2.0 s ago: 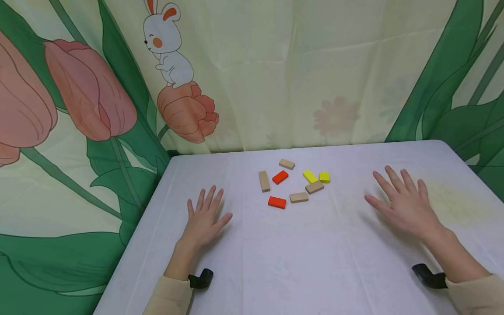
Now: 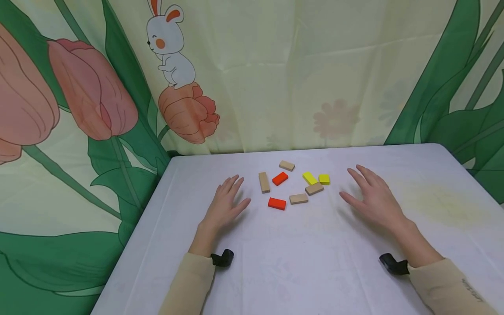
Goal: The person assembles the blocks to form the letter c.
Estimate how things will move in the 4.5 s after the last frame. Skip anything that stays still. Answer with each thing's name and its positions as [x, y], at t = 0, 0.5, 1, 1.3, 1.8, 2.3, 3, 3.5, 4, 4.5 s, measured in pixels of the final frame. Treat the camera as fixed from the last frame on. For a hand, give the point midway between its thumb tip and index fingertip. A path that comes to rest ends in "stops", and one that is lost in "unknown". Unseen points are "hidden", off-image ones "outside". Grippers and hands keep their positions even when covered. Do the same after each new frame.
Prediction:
long wooden block: [264, 182] [264, 182] [264, 182] [264, 182] [264, 182] [264, 182] [265, 183] [266, 186] [267, 190] [269, 192]
left hand: [248, 189] [255, 185] [261, 181] [263, 179] [267, 177] stops
right hand: [349, 181] [330, 179] [307, 183] [296, 186] [285, 188] [283, 197] [281, 207] [283, 208] [284, 210] [285, 213]

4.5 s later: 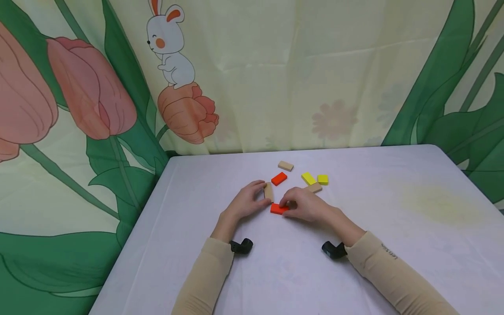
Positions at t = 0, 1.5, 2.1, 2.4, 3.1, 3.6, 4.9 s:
right hand: [284, 213] [284, 215] [282, 217] [282, 217] [282, 217] [284, 211] [299, 201]

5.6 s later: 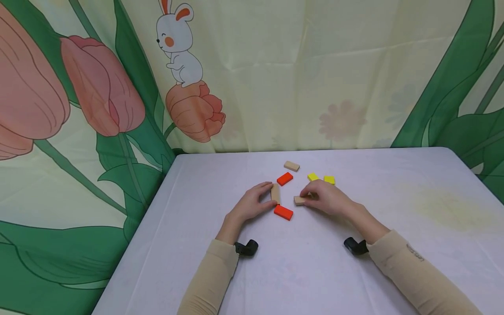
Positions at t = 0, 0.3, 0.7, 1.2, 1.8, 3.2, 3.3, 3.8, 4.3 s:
light wooden block: [302, 200] [304, 205] [304, 212] [302, 218] stops
right hand: [305, 202] [306, 206] [307, 215] [306, 221] [305, 222] [304, 223] [304, 222] stops

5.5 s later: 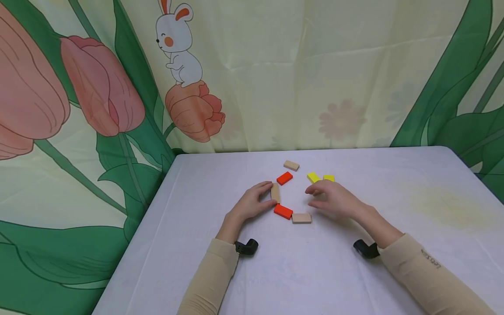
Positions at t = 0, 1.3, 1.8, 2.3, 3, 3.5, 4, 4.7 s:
darker wooden block: hidden [318, 189] [319, 193] [318, 196] [318, 196] [317, 201] [317, 207] [318, 211]
right hand: [312, 201] [320, 192] [320, 196] [320, 199] [321, 199] [319, 204] [319, 211] [319, 215]

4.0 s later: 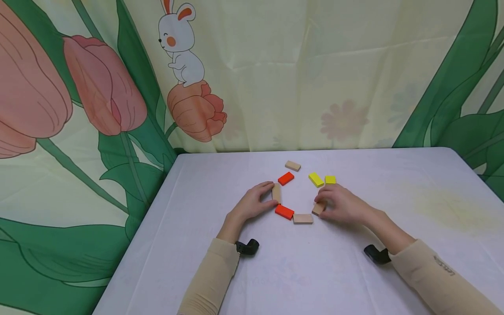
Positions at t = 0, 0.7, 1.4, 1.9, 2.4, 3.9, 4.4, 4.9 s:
right hand: [321, 211] [320, 216] [320, 215] [320, 215] [320, 215] [331, 185] [334, 181] [336, 181]

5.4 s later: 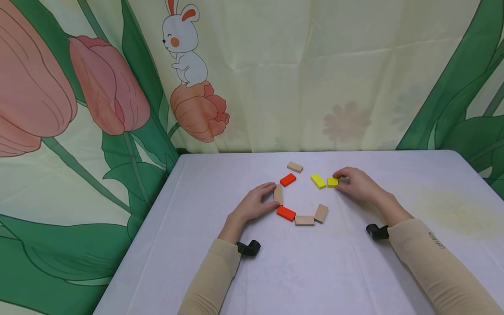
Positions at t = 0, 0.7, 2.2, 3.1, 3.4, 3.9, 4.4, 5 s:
yellow square block: [332, 182] [333, 184] [323, 196] stops
right hand: [338, 183] [339, 184] [328, 197] [328, 200] [328, 201] [329, 200] [329, 198] [325, 188]

